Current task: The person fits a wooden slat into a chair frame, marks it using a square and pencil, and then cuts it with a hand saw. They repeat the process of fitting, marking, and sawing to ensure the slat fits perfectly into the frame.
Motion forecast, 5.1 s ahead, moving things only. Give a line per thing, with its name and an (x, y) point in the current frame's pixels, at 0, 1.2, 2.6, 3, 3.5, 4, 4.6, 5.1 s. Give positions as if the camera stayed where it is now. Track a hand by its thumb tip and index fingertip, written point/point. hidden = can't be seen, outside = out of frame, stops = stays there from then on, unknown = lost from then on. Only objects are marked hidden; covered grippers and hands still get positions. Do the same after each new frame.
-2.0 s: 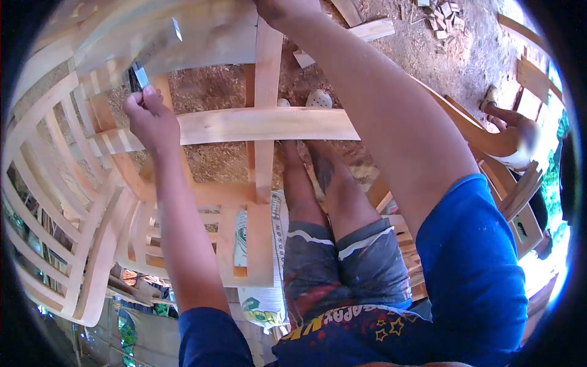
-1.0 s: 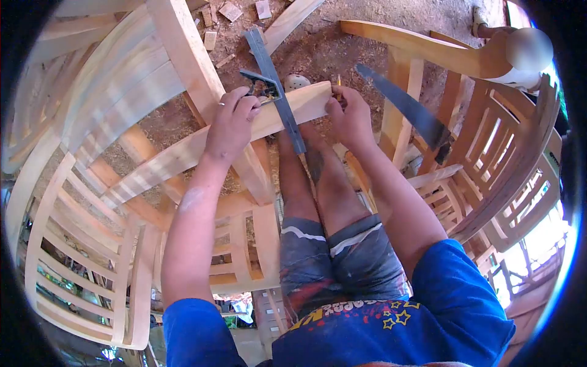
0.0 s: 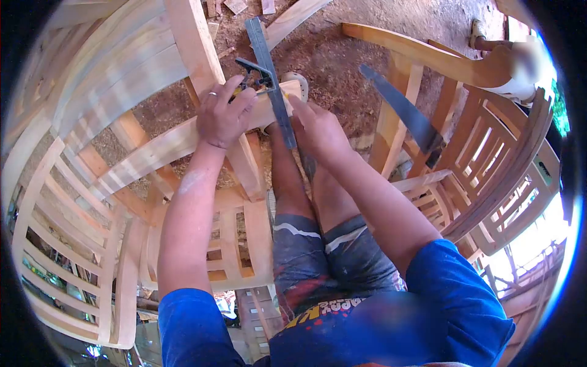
curved wooden slat: (188, 138) (195, 136) (195, 136) (195, 136) (195, 136) (181, 142) (177, 156) (163, 149)
metal combination square: (270, 82) (266, 89) (113, 62) (111, 59) (106, 66) stops
yellow pencil: (290, 97) (300, 142) (301, 140) (323, 146) hidden hidden hidden hidden
hand saw: (409, 115) (409, 115) (409, 115) (409, 115) (409, 115) (396, 114) (396, 114) (389, 89)
left hand: (253, 100)/(250, 94) (263, 89)/(250, 92) (102, 65)/(107, 65) (101, 67)/(103, 76) (369, 168)/(389, 141) (269, 112)/(258, 83) (257, 124)/(244, 119) (192, 101)/(180, 100)
right hand: (298, 119)/(292, 103) (292, 151)/(292, 147) (303, 161)/(303, 152) (324, 167)/(321, 156) (375, 169)/(367, 159) (436, 149)/(442, 133) (439, 171)/(438, 156) (411, 155)/(405, 142)

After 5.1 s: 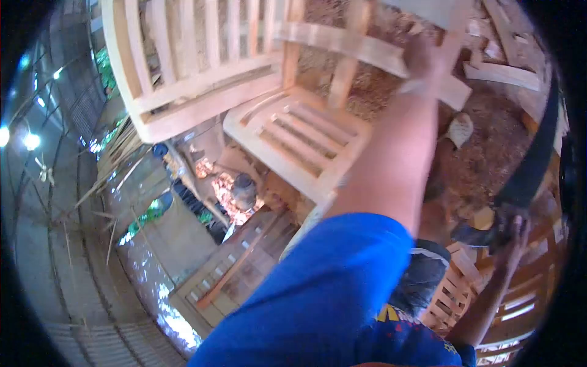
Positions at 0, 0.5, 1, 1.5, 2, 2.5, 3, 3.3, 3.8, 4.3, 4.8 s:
curved wooden slat: (376, 52) (368, 48) (370, 54) (372, 65) stops
hand saw: (530, 170) (479, 168) (472, 163) (430, 154) (436, 148) (432, 151) (406, 197) (434, 146) (442, 131) (437, 152) (407, 197)
left hand: (441, 47)/(429, 39) (377, 63)/(369, 51) (427, 76)/(416, 61) (444, 94)/(433, 49) (446, 98)/(432, 48) (447, 102)/(434, 51) (449, 100)/(435, 50) (448, 98)/(436, 48) (446, 99)/(434, 49) (444, 85)/(434, 48) (442, 83)/(434, 49)
right hand: (520, 217)/(519, 210) (460, 226)/(465, 195) (435, 212)/(470, 197) (394, 200)/(423, 195) (402, 200)/(430, 195) (396, 199)/(421, 195) (366, 246)/(395, 239) (406, 191)/(430, 186) (413, 172)/(439, 168) (409, 194)/(433, 188) (361, 250)/(392, 243)

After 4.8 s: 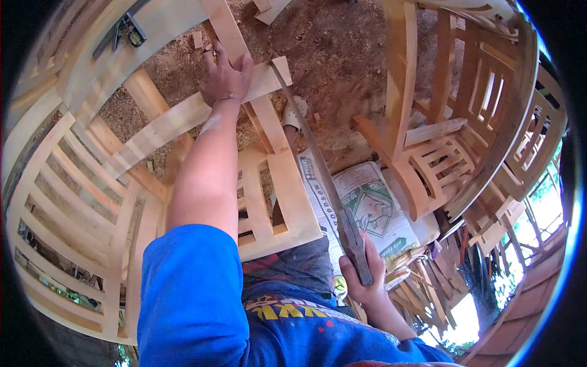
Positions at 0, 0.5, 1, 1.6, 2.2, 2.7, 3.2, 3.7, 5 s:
hand saw: (325, 174) (316, 154) (285, 82) (281, 74) (274, 54) (275, 58) (319, 157) (329, 194) (326, 186)
right hand: (342, 255)/(356, 222) (330, 229)/(345, 196) (293, 128)/(303, 99) (285, 114)/(294, 87) (282, 101)/(291, 79) (282, 102)/(288, 78) (334, 218)/(342, 184) (342, 262)/(353, 228) (340, 264)/(348, 227)

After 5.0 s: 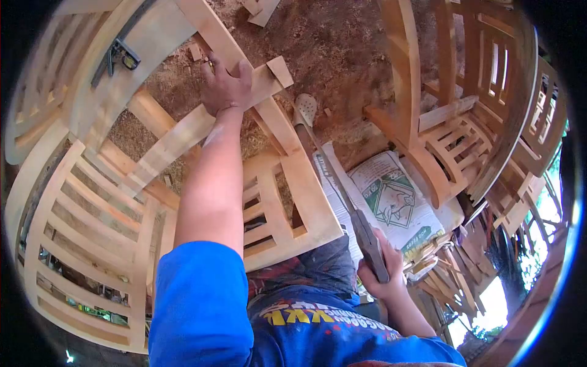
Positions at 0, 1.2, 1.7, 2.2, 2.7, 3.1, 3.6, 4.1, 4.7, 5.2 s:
hand saw: (339, 183) (335, 176) (300, 110) (270, 63) (313, 127) (343, 180) (331, 133) (302, 87) (300, 84) (433, 126)
right hand: (361, 263)/(366, 224) (359, 249)/(364, 210) (319, 167)/(318, 130) (279, 108)/(280, 81) (327, 179)/(326, 141) (359, 245)/(363, 205) (328, 185)/(332, 143) (303, 142)/(304, 105) (299, 131)/(299, 95) (418, 218)/(417, 167)

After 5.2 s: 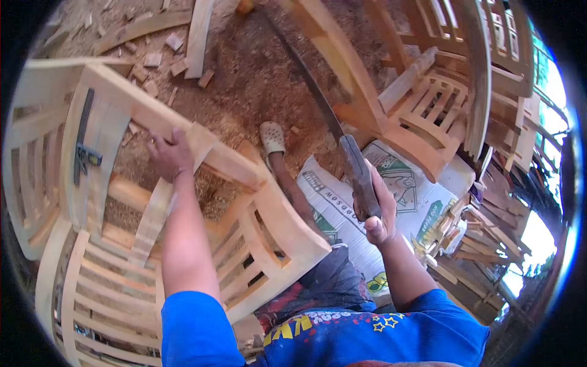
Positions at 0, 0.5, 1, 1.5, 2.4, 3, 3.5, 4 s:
curved wooden slat: (165, 193) (163, 195) (163, 193) (161, 197) (163, 198) (168, 197) (166, 207) (178, 186)
hand saw: (330, 119) (387, 99) (373, 42) (399, 74) stops
left hand: (177, 129)/(151, 132) (176, 127)/(150, 132) (176, 130)/(149, 132) (174, 130)/(150, 131) (167, 131)/(148, 133) (165, 134)/(151, 132) (174, 146)/(169, 147) (195, 201)/(164, 182)
right hand: (370, 224)/(366, 161) (386, 200)/(402, 172) (360, 85)/(382, 71) (315, 97)/(320, 82) (204, 136)/(209, 127) (259, 84)/(261, 77) (192, 142)/(205, 131) (234, 74)/(240, 74)

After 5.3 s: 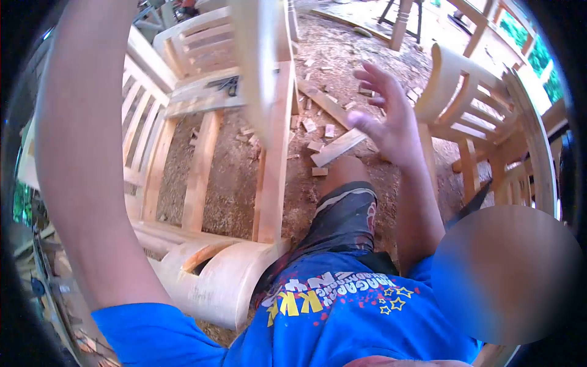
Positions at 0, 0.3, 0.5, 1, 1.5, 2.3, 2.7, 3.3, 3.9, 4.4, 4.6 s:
curved wooden slat: hidden (310, 26) (288, 58) (277, 116) (268, 110) (287, 109) (307, 110) (322, 109) (304, 110) (266, 110) (259, 109)

